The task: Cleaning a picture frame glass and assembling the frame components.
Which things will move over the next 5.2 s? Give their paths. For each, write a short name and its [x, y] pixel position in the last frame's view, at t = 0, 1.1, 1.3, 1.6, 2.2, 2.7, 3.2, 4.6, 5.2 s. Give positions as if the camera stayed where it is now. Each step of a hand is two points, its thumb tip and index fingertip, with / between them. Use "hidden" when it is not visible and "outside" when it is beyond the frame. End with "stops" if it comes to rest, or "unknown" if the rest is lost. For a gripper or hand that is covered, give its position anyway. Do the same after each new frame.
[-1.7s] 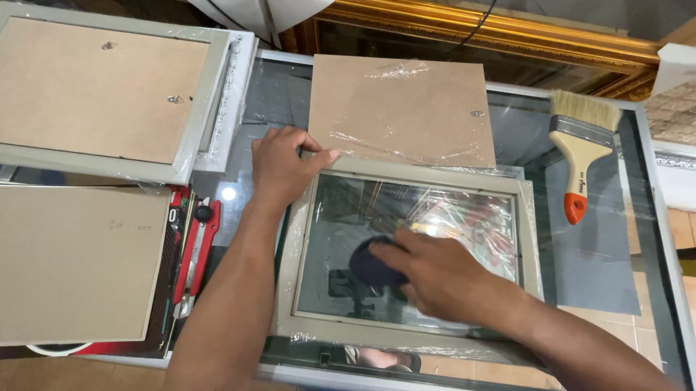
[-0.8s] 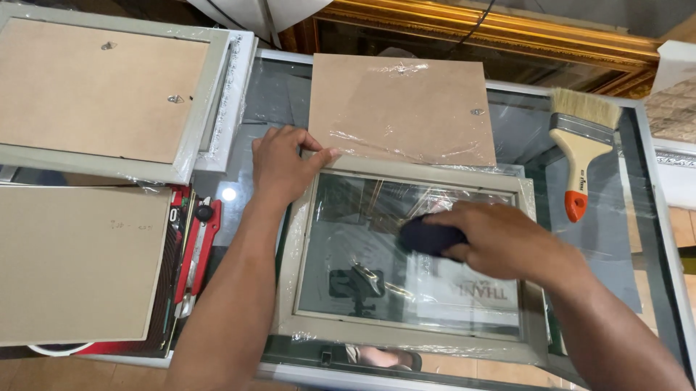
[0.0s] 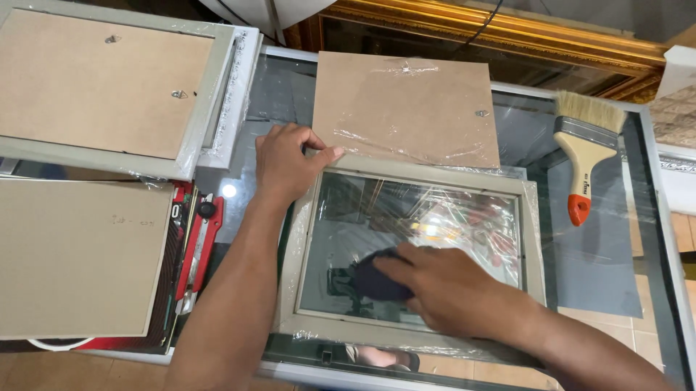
dark navy cleaning cloth: [380, 276] [382, 255] [413, 300] [393, 227] [393, 254] [398, 246] [414, 220] [382, 301] [382, 296]
right hand: [414, 302]/[381, 267] [416, 278]/[381, 244] [450, 313]/[408, 294] [424, 246]/[393, 208] [425, 274]/[390, 245] [428, 263]/[397, 231] [435, 239]/[411, 207] [419, 313]/[378, 291] [420, 310]/[379, 283]

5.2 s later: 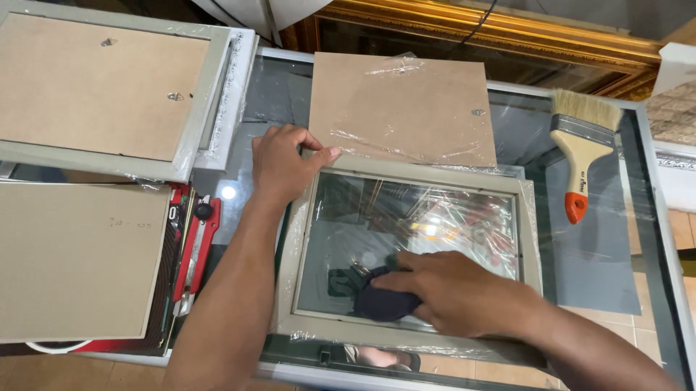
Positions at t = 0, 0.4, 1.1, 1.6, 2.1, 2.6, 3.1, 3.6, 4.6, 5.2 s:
dark navy cleaning cloth: [384, 296] [412, 219] [381, 238] [423, 211] [434, 214] [437, 233] [427, 236] [412, 254] [346, 204] [457, 256]
right hand: [423, 309]/[381, 283] [436, 244]/[414, 209] [408, 264]/[384, 222] [441, 234]/[426, 201] [451, 234]/[433, 205] [456, 251]/[432, 226] [449, 255]/[423, 226] [436, 270]/[405, 246] [362, 223]/[354, 198] [461, 275]/[464, 239]

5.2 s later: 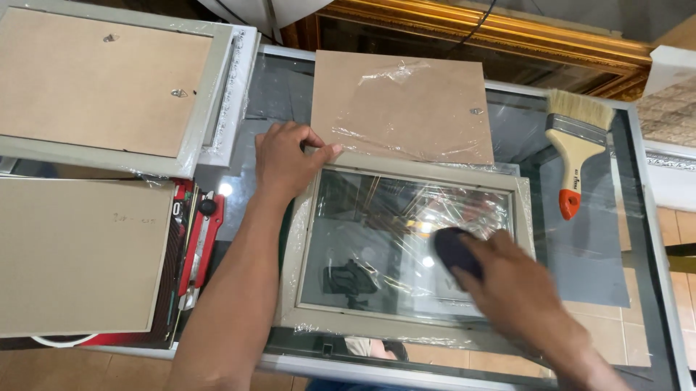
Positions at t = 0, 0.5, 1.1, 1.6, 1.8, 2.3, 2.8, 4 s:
dark navy cleaning cloth: [457, 253] [327, 208] [452, 213] [430, 214] [499, 220] [408, 289] [443, 313] [466, 237]
right hand: [461, 271]/[464, 237] [329, 230]/[346, 212] [445, 228]/[475, 217] [428, 232]/[448, 218] [497, 230]/[521, 220] [446, 288]/[405, 291] [489, 336]/[450, 304] [493, 264]/[468, 221]

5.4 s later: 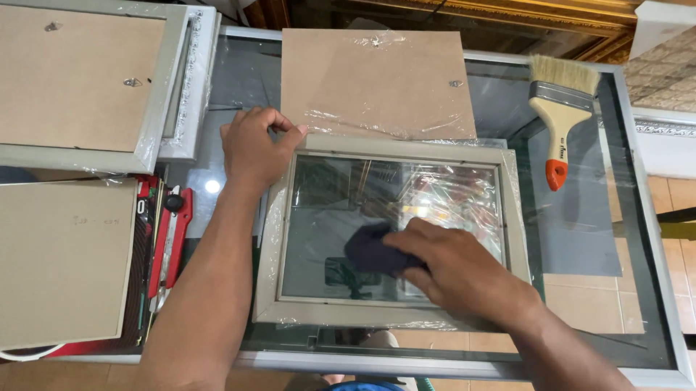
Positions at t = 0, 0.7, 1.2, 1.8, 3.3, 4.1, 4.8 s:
dark navy cleaning cloth: [377, 251] [403, 251] [390, 262] [408, 235] [416, 229] [473, 189] [406, 218]
right hand: [413, 273]/[388, 242] [429, 265]/[408, 237] [413, 275]/[393, 252] [431, 248]/[422, 222] [433, 247]/[429, 224] [472, 204]/[493, 190] [424, 248]/[424, 221]

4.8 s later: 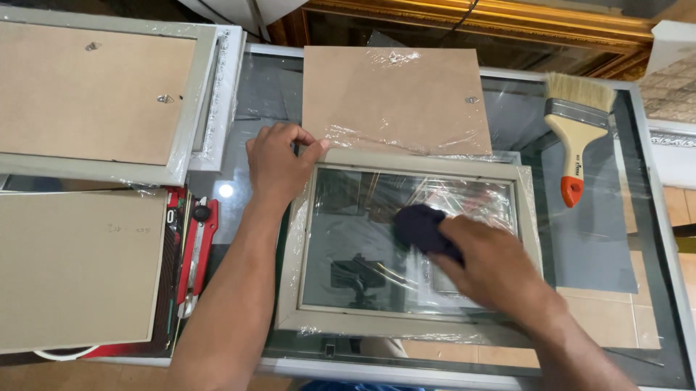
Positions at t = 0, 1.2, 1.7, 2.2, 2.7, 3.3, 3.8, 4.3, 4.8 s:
dark navy cleaning cloth: [423, 231] [398, 202] [410, 215] [427, 208] [484, 260] [377, 202] [383, 220] [486, 292] [341, 247]
left hand: [327, 145]/[313, 149] [410, 187]/[398, 158] [418, 194]/[398, 179] [412, 215]/[410, 199] [498, 211]/[488, 190] [378, 188]/[362, 157] [380, 205]/[365, 179] [504, 243]/[505, 196] [327, 256]/[352, 238]
right hand: [441, 262]/[441, 235] [456, 225]/[463, 179] [510, 207]/[529, 195] [510, 203]/[527, 190] [515, 196]/[528, 182] [510, 196]/[521, 163] [510, 195]/[522, 164] [513, 193]/[520, 164] [507, 195]/[520, 162]

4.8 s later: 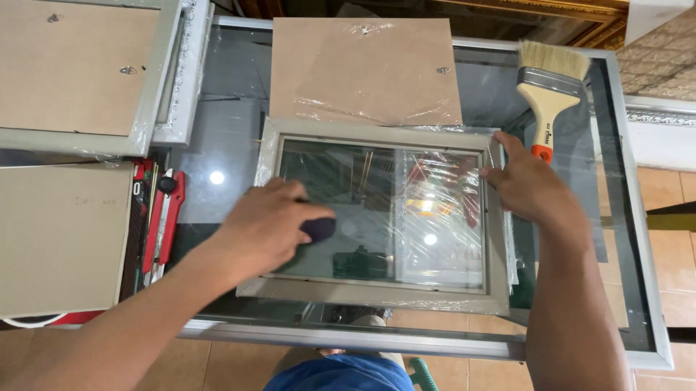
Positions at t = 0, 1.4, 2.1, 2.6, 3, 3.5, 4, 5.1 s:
dark navy cleaning cloth: [316, 226] [227, 214] [329, 168] [396, 185] [405, 204] [309, 227] [474, 193] [298, 169]
left hand: [301, 235]/[328, 217] [295, 179]/[276, 148] [314, 169]/[311, 142] [455, 173]/[453, 157] [466, 217]/[478, 204] [305, 238]/[317, 215] [465, 208]/[464, 176] [275, 133]/[280, 125]
right hand: [486, 172]/[500, 139] [487, 172]/[501, 140] [485, 170]/[497, 139] [494, 174]/[491, 139] [487, 175]/[495, 138] [486, 171]/[495, 141] [492, 170]/[511, 133] [299, 189]/[311, 164]

